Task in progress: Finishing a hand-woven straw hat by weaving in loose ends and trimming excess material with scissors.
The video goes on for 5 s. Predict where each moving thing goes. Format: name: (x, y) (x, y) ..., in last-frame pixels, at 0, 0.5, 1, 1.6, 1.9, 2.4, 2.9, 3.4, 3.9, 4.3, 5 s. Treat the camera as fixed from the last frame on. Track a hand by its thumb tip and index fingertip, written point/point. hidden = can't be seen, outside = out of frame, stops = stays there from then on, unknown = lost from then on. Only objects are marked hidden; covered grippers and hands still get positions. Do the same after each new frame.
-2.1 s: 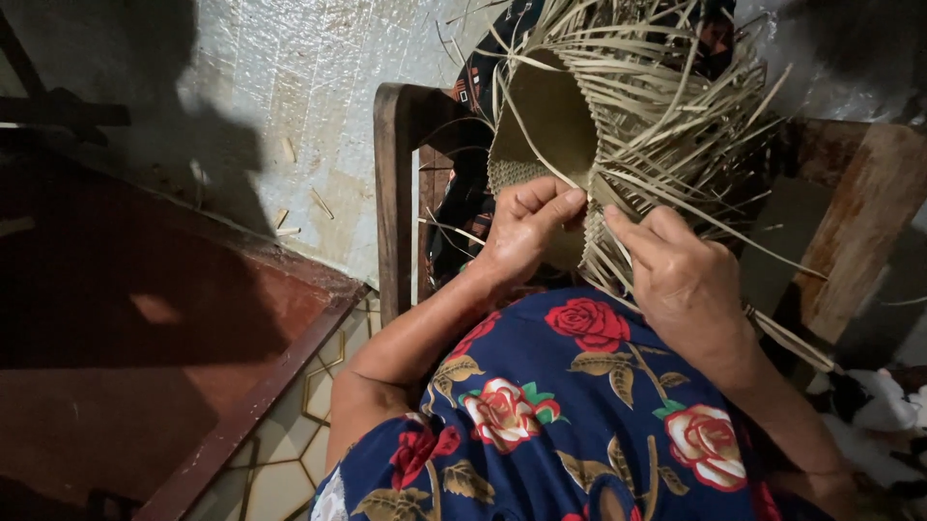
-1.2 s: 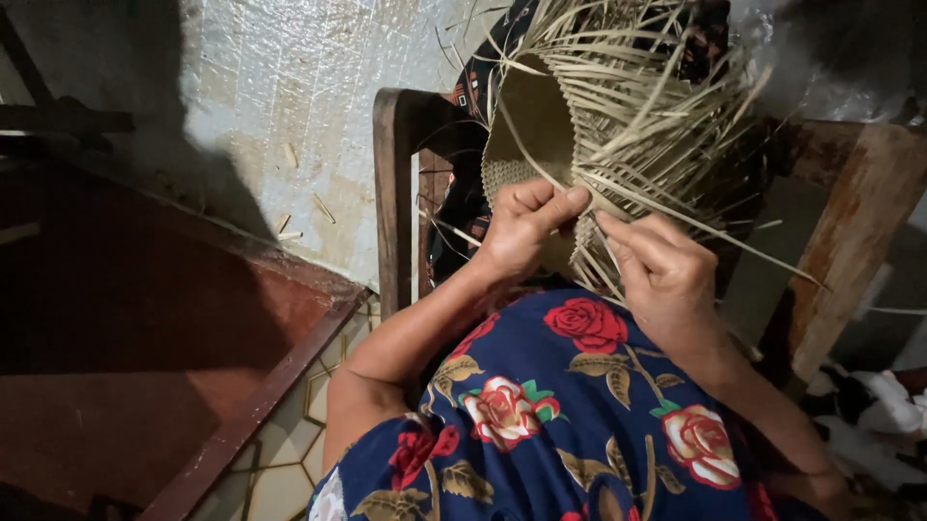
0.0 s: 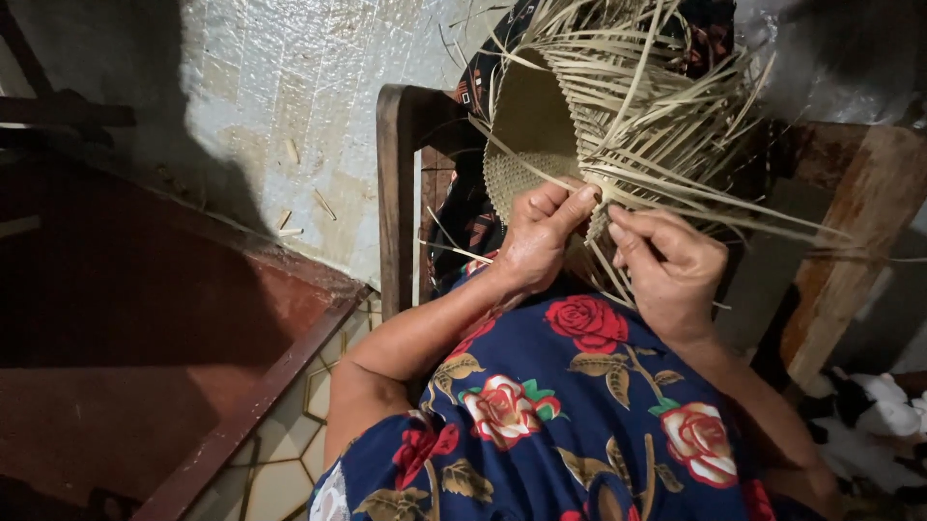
thin weaving needle with wooden handle: (611, 211) hidden hidden (601, 216) (597, 218) (594, 223) hidden hidden hidden hidden hidden
left hand: (593, 189)/(599, 201) (580, 215)/(579, 206) (583, 228)/(586, 219) (583, 218)/(577, 209) (581, 219)/(576, 213) (580, 221)/(574, 214) (589, 217)/(567, 202) (585, 217)/(575, 214) (584, 218)/(579, 218) (581, 208)/(567, 207) (573, 200)/(566, 198)
right hand: (614, 222)/(609, 209) (612, 227)/(609, 224) (614, 231)/(611, 227) (607, 227)/(600, 219) (602, 231)/(596, 223) (599, 232)/(590, 223) (595, 230)/(585, 222) (600, 225)/(587, 211) (620, 246)/(584, 210) (616, 258)/(593, 234) (700, 312)/(682, 275)

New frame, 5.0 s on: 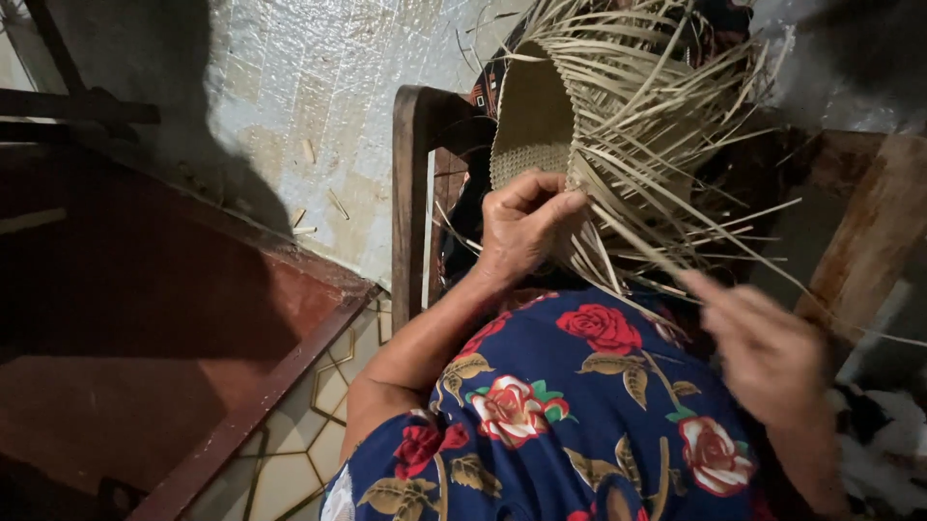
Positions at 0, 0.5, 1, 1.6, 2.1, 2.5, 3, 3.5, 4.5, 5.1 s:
woven straw hat with loose ends: (585, 130) (587, 134) (582, 134) (585, 139) (586, 143) (591, 138) (593, 137) (596, 145) stops
thin weaving needle with wooden handle: hidden hidden (740, 308) (737, 316) (689, 278) (655, 251) (616, 221) (616, 217) (610, 224) hidden
left hand: (584, 200)/(577, 199) (579, 192)/(563, 223) (572, 195)/(573, 211) (581, 198)/(581, 220) (583, 206)/(581, 226) (585, 194)/(578, 217) (607, 207)/(595, 222) (592, 208)/(587, 200) (599, 221)/(593, 211) (609, 223)/(595, 204)
right hand: (708, 314)/(691, 277) (664, 250)/(657, 229) (624, 231)/(594, 207) (624, 238)/(590, 218) (612, 239)/(596, 217) (614, 240)/(603, 222) (618, 238)/(616, 222) (625, 234)/(622, 221) (617, 236)/(614, 228) (615, 233)/(609, 225)

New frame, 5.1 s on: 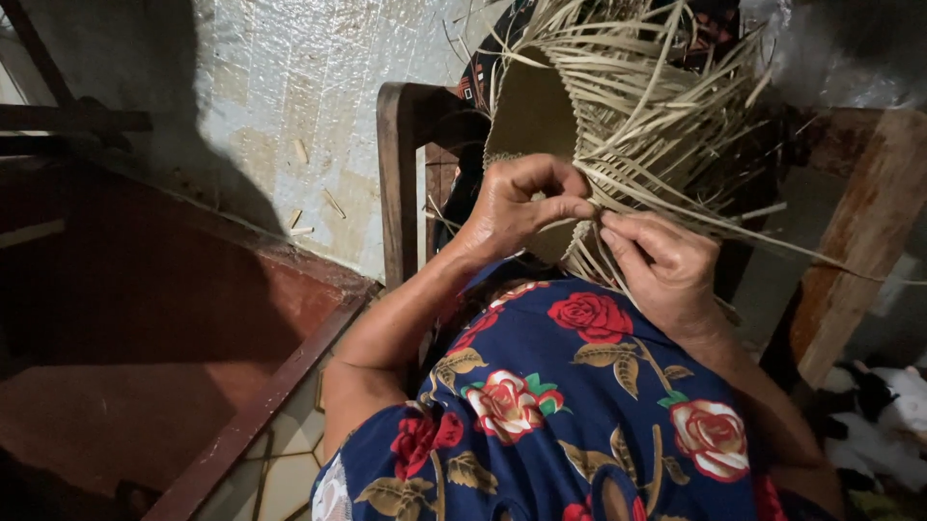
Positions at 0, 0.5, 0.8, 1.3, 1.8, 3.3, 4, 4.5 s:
woven straw hat with loose ends: (585, 133) (575, 130) (579, 126) (575, 127) (567, 119) (584, 122) (585, 116) (586, 124)
thin weaving needle with wooden handle: hidden hidden hidden (732, 335) hidden (738, 331) (674, 229) (644, 181)
left hand: (597, 215)/(583, 197) (593, 222)/(574, 217) (589, 210)/(572, 215) (579, 205)/(562, 200) (560, 174)/(551, 200) (580, 178)/(578, 178) (595, 192)/(592, 177) (588, 203)/(584, 185)
right hand: (604, 225)/(597, 217) (605, 223)/(592, 211) (606, 229)/(589, 211) (621, 244)/(591, 215) (670, 295)/(650, 259) (829, 304)/(768, 273) (585, 196)/(612, 169) (603, 200)/(601, 199)

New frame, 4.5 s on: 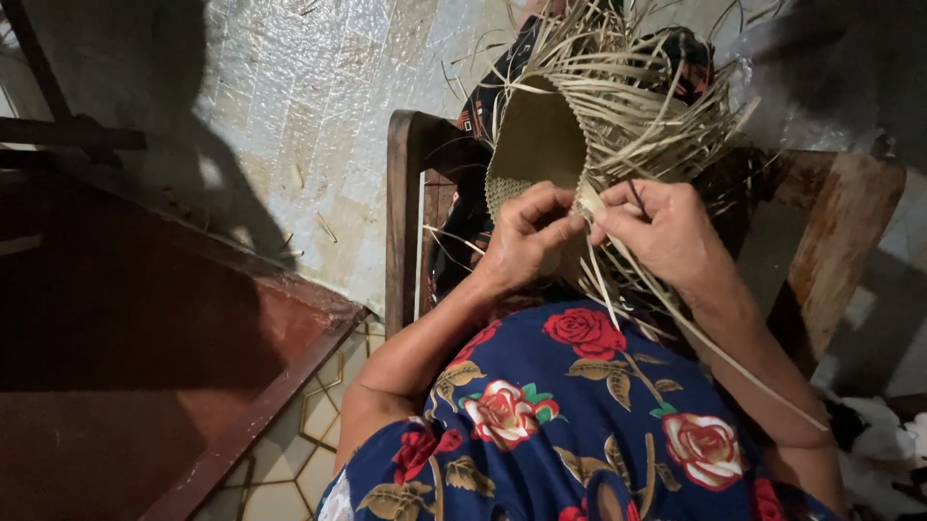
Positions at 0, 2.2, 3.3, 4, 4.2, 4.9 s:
woven straw hat with loose ends: (585, 151) (619, 161) stops
metal scissors with dark handles: hidden hidden (624, 342) (682, 307) stops
thin weaving needle with wooden handle: (637, 203) (726, 236) (782, 249) (757, 269) (764, 280) (760, 286)
left hand: (587, 221)/(583, 205) outside (634, 406)/(642, 365) (685, 366)/(658, 344) (685, 360)/(657, 340) (697, 369)/(667, 331)
right hand: (600, 219)/(598, 218) (665, 246)/(661, 258) (709, 248)/(694, 254) (699, 267)/(694, 277) (702, 280)/(694, 287) (695, 286)/(693, 302)

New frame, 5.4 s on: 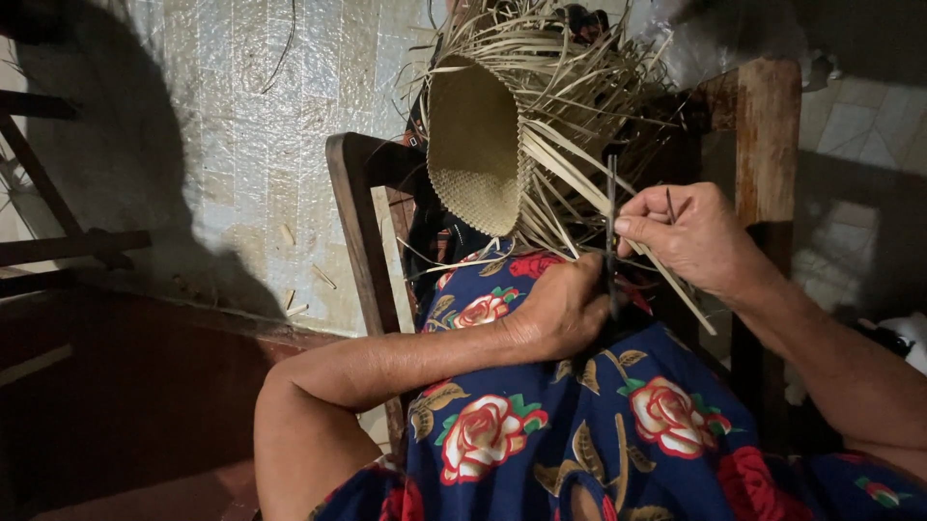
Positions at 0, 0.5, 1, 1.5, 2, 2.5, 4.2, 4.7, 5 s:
woven straw hat with loose ends: (521, 139) (521, 122) (521, 122) (521, 122) (521, 122) (514, 102) (503, 122) (483, 123) (484, 125)
metal scissors with dark handles: (611, 237) (589, 268) hidden hidden hidden hidden hidden hidden hidden
thin weaving needle with wooden handle: (671, 210) (903, 34) (776, 29) hidden hidden hidden hidden (580, 168) (614, 177)
left hand: (623, 297)/(608, 284) (578, 336)/(561, 327) outside outside (490, 41)/(490, 43) (541, 126)/(524, 102) (466, 132)/(470, 160) (476, 151)/(486, 171) (473, 152)/(488, 172)
right hand: (613, 223)/(612, 222) (766, 36)/(788, 70) (629, 18)/outside (638, 30)/(631, 27) (562, 135)/(576, 108) (547, 182)/(561, 178) (673, 129)/(644, 100) (518, 159)/(486, 147) (528, 163)/(492, 150)

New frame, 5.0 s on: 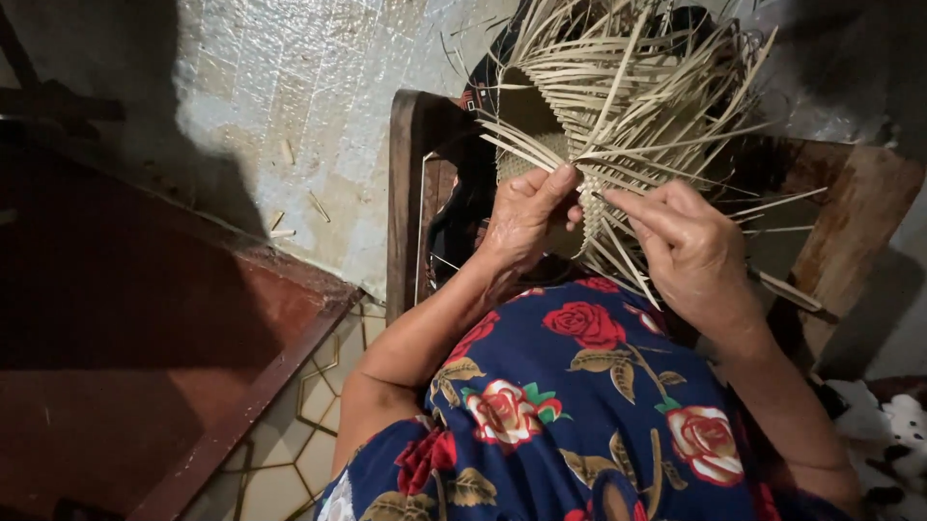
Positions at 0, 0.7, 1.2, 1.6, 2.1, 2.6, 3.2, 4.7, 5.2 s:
thin weaving needle with wooden handle: (739, 269) (744, 285) (742, 295) (751, 296) (734, 322) (607, 219) (609, 216) (617, 217) (616, 214)
left hand: (569, 172)/(575, 195) (572, 182)/(574, 200) (579, 200)/(572, 221) (587, 209)/(579, 221) (587, 201)/(581, 215) (594, 204)/(593, 222) (598, 200)/(596, 218) (587, 233)/(582, 220) (595, 207)/(591, 200)
right hand: (637, 213)/(605, 189) (636, 222)/(597, 196) (629, 232)/(587, 213) (633, 236)/(600, 220) (626, 240)/(609, 217) (628, 242)/(612, 222) (623, 234)/(612, 217) (624, 229)/(614, 221) (616, 224)/(611, 217)

